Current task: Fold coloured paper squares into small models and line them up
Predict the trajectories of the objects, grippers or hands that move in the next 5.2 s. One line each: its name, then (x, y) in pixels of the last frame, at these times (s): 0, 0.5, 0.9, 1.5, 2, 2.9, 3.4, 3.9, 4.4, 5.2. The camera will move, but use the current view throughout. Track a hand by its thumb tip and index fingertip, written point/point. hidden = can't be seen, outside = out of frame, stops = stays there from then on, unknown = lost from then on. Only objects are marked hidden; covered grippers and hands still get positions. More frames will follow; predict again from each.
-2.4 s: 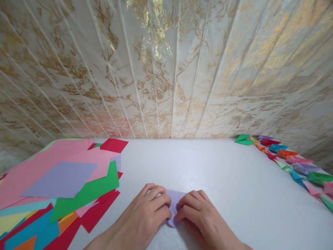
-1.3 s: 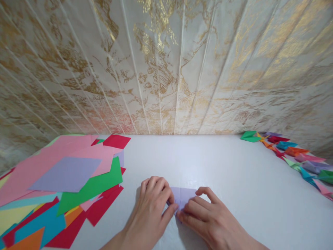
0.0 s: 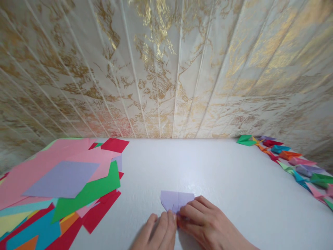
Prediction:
lavender folded paper model: (177, 203) (175, 203) (175, 204) (176, 206) (177, 210) (180, 212) (179, 212) (181, 211) (178, 208) (180, 208)
right hand: (184, 221)/(179, 229) (191, 209)/(182, 217) (190, 212)/(180, 218) (184, 211)/(185, 219) (188, 214)/(186, 217) (188, 219)/(187, 226) (187, 212)/(184, 221) (189, 214)/(187, 224) (187, 216)/(185, 222) (195, 229)/(184, 236)

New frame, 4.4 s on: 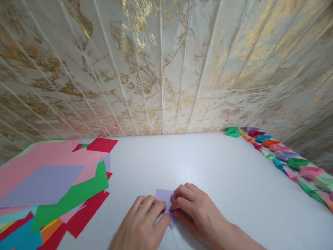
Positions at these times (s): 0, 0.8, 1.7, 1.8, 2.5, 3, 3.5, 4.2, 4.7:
lavender folded paper model: (168, 203) (169, 202) (173, 207) (169, 202) (171, 203) (170, 206) (163, 184) (167, 198) (171, 204)
left hand: (163, 218)/(170, 219) (166, 222)/(169, 220) (168, 204)/(164, 209) (166, 199)/(164, 203) (163, 195)/(162, 202) (163, 199)/(163, 208) (156, 181)/(154, 191) (164, 193)/(163, 205) (167, 200)/(164, 209)
right hand: (176, 209)/(174, 215) (183, 220)/(173, 228) (170, 199)/(171, 204) (167, 193)/(169, 200) (164, 191)/(165, 197) (163, 199)/(166, 202) (174, 180)/(174, 182) (167, 196)/(169, 201) (164, 198)/(174, 198)

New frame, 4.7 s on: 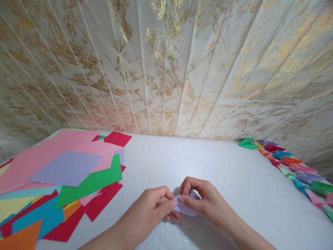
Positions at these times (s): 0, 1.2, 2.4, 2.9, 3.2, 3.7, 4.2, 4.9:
lavender folded paper model: (184, 206) (183, 200) (184, 200) (182, 204) (174, 199) (181, 196) (185, 198) (176, 176)
left hand: (180, 201)/(176, 210) (173, 198)/(173, 209) (179, 205)/(178, 213) (180, 201)/(177, 213) (179, 198)/(176, 209) (176, 191)/(175, 204) (171, 196)/(171, 211) (162, 178)/(161, 194)
right hand: (178, 198)/(186, 201) (182, 204)/(189, 207) (181, 200)/(180, 206) (178, 201)/(175, 208) (183, 201)/(172, 201) (178, 195)/(174, 198) (179, 198)/(179, 202) (206, 166)/(212, 174)

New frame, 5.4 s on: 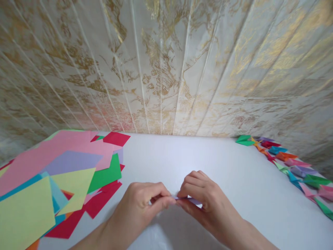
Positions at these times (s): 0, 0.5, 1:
lavender folded paper model: (186, 200) (186, 186) (180, 171)
left hand: (173, 199)/(167, 211) (171, 189)/(165, 206) (164, 175)/(163, 187)
right hand: (173, 198)/(180, 208) (188, 185)/(193, 195) (190, 173)/(192, 181)

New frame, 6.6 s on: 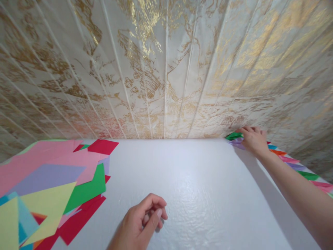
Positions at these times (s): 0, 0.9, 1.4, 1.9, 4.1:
green folded paper model: (234, 136) (231, 137) (234, 137) hidden (241, 141)
left hand: (165, 209)/(164, 211) (163, 210)/(164, 212) (162, 210)/(164, 212) (164, 209)/(164, 212) (76, 138)/(73, 159)
right hand: (236, 135)/(237, 130) (237, 147)/(228, 144) (233, 150)/(222, 141) unknown

